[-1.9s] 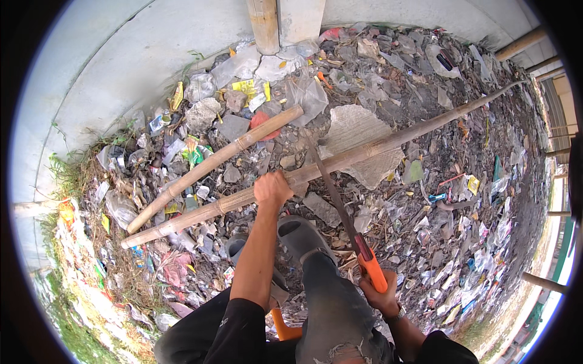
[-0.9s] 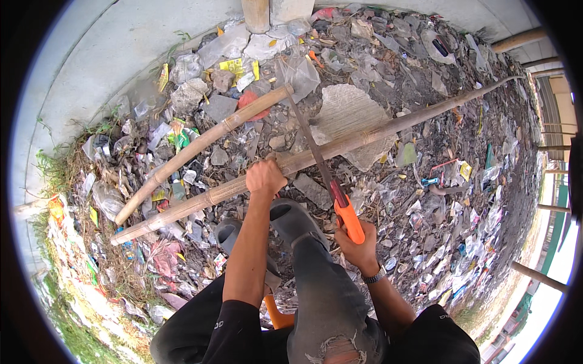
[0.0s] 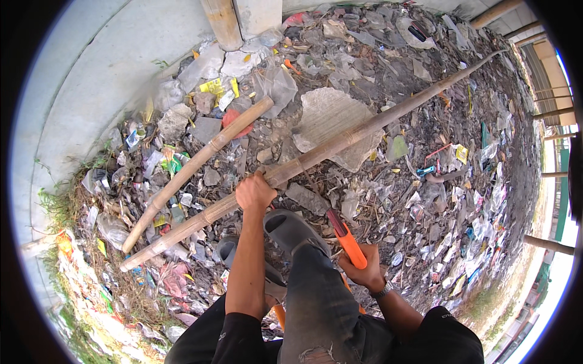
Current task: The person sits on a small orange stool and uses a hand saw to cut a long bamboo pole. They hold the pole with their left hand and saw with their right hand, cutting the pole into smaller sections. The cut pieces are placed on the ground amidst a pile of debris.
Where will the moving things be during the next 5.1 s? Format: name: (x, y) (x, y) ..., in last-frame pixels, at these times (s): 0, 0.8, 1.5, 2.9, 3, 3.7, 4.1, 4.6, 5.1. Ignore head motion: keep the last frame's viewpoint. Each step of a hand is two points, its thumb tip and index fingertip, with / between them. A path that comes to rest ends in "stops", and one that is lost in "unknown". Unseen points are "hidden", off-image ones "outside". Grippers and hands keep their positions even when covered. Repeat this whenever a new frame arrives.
hand saw with orange handle: (328, 211) (314, 178) (327, 202) (338, 183) (331, 185) (329, 211) (312, 182) (350, 228) (328, 204)
long bamboo pole: (317, 155) (311, 155) (311, 152) (307, 146) (307, 144) (304, 146) (304, 153) (309, 154) (303, 147)
left hand: (263, 186)/(260, 180) (265, 186)/(258, 179) (261, 184)/(256, 180) (257, 181)/(249, 171) (258, 181)/(251, 171) (262, 173)/(254, 168) (263, 182)/(259, 177) (267, 184)/(262, 178) (259, 175)/(254, 172)
right hand: (341, 258)/(346, 259) (330, 226)/(336, 228) (343, 252)/(349, 256) (355, 242)/(366, 249) (349, 244)/(359, 250) (345, 265)/(352, 267) (332, 230)/(336, 234) (367, 286)/(373, 287) (348, 258)/(354, 261)

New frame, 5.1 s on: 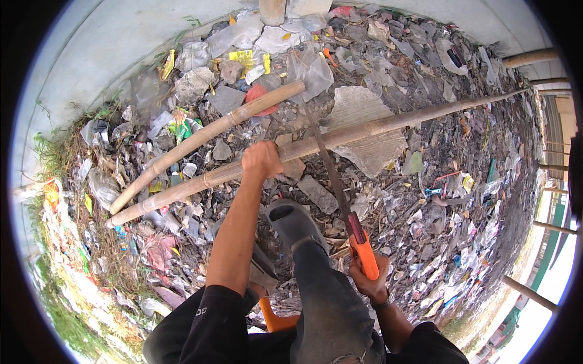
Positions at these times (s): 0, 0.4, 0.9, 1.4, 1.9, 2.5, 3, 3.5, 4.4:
hand saw with orange handle: (344, 206) (350, 231) (356, 246) (350, 229) (352, 233) (327, 220) (333, 169) (367, 189) (341, 207)
left hand: (275, 159)/(269, 155) (279, 158)/(269, 153) (278, 160)/(274, 155) (278, 162)/(271, 156) (272, 154)/(267, 147) (271, 156)/(265, 149) (271, 147)/(265, 141) (272, 160)/(266, 150) (272, 156)/(268, 149)
right hand: (352, 264)/(358, 268) (352, 283)/(357, 287) (353, 282)/(359, 287) (352, 285)/(360, 291) (358, 285)/(362, 287) (339, 273)/(344, 275) (351, 214)/(354, 217) (371, 264)/(381, 269) (344, 258)/(347, 261)

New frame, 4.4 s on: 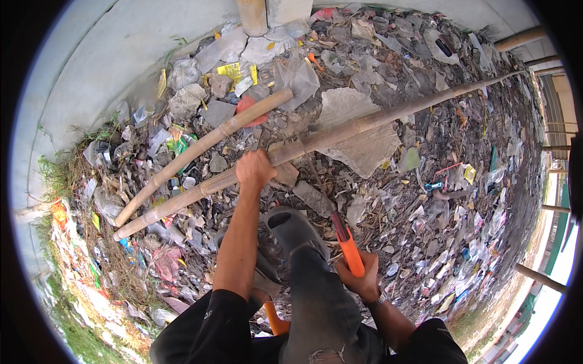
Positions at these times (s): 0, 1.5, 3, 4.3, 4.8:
hand saw with orange handle: (333, 211) (332, 205) (345, 233) (350, 240) (324, 186)
long bamboo pole: (317, 141) (320, 157) (314, 154) stops
left hand: (266, 166)/(262, 160) (278, 184)/(267, 170) (272, 176)/(267, 171) (269, 179)/(266, 171) (266, 174)/(264, 168)
right hand: (340, 261)/(343, 264) (342, 261)/(348, 262) (356, 292)/(362, 295) (362, 301)/(368, 305) (341, 243)/(349, 247)

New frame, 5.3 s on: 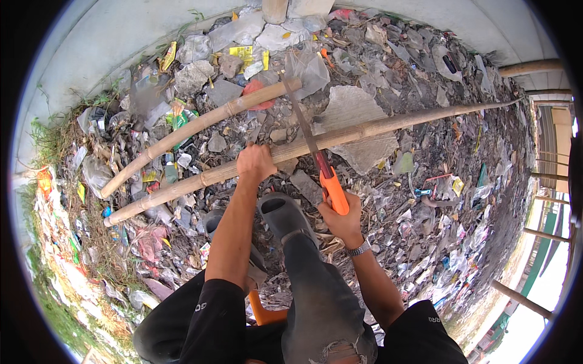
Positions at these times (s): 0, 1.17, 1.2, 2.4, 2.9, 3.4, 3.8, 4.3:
hand saw with orange handle: (316, 153) (329, 169) (328, 168) (343, 223) (338, 183) (460, 103) (404, 180) (372, 218)
long bamboo pole: (319, 143) (322, 134) (322, 134) (320, 135) (322, 130) (323, 131) (332, 142) (326, 162)
left hand: (268, 163)/(265, 153) (264, 156)/(261, 147) (264, 155)/(261, 146) (262, 156)/(258, 149) (261, 152)/(257, 143) (262, 152)/(259, 141) (261, 174)/(253, 162) (259, 175)/(243, 158)
right hand: (325, 204)/(332, 209) (342, 215)/(346, 219) (343, 215)/(347, 218) (353, 282)/(357, 283) (350, 235)/(353, 233) (503, 197)/(504, 169) (409, 242)/(417, 234) (375, 266)/(382, 260)

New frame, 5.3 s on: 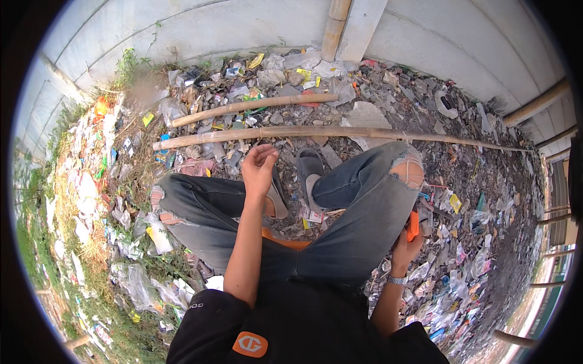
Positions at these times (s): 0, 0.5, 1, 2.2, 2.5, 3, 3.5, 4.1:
hand saw with orange handle: (413, 224) (378, 166) (351, 161) (347, 154) (348, 152) (346, 151) (342, 131) (344, 149)
long bamboo pole: (321, 131) (321, 131) (338, 132) stops
short bamboo piece: (251, 105) (251, 105) (251, 105) (251, 105) (251, 105) (251, 105) (262, 103) (266, 91)
left hand: (273, 154)/(270, 147) (302, 159)/(294, 143) (297, 143)/(301, 132) (300, 140)/(300, 140) (300, 140)/(299, 139) (300, 139)/(299, 138) (299, 141)/(297, 139) (307, 144)/(305, 133)
right hand: (402, 228)/(407, 219) (372, 202)/(376, 200) (345, 191)/(352, 192) (351, 186)/(355, 185) (354, 183)/(356, 179) (353, 182)/(353, 177) (350, 157)/(350, 157) (344, 177)/(345, 177)

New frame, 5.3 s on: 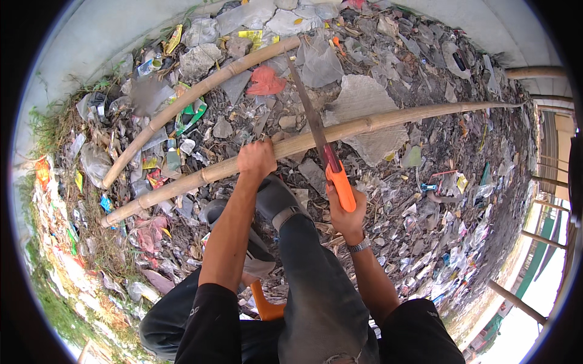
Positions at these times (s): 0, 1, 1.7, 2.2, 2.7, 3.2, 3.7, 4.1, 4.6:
hand saw with orange handle: (323, 146) (352, 246) (348, 237) (351, 237) (323, 167) (326, 140) (369, 133) (331, 193) (323, 150)
long bamboo pole: (317, 137) (316, 136) (313, 130) (311, 131) (317, 151) (309, 136) (312, 135) stops
left hand: (268, 154)/(265, 148) (262, 155)/(260, 150) (261, 152)/(259, 146) (264, 152)/(259, 145) (269, 169)/(263, 162) (266, 156)/(263, 147) stops
right hand: (330, 188)/(332, 193) (354, 278)/(353, 273) (354, 281)/(355, 283) (353, 280)/(354, 281) (331, 208)/(332, 207) (339, 187)/(342, 188) (372, 213)/(379, 216) (340, 250)/(343, 250) (333, 207)/(333, 200)

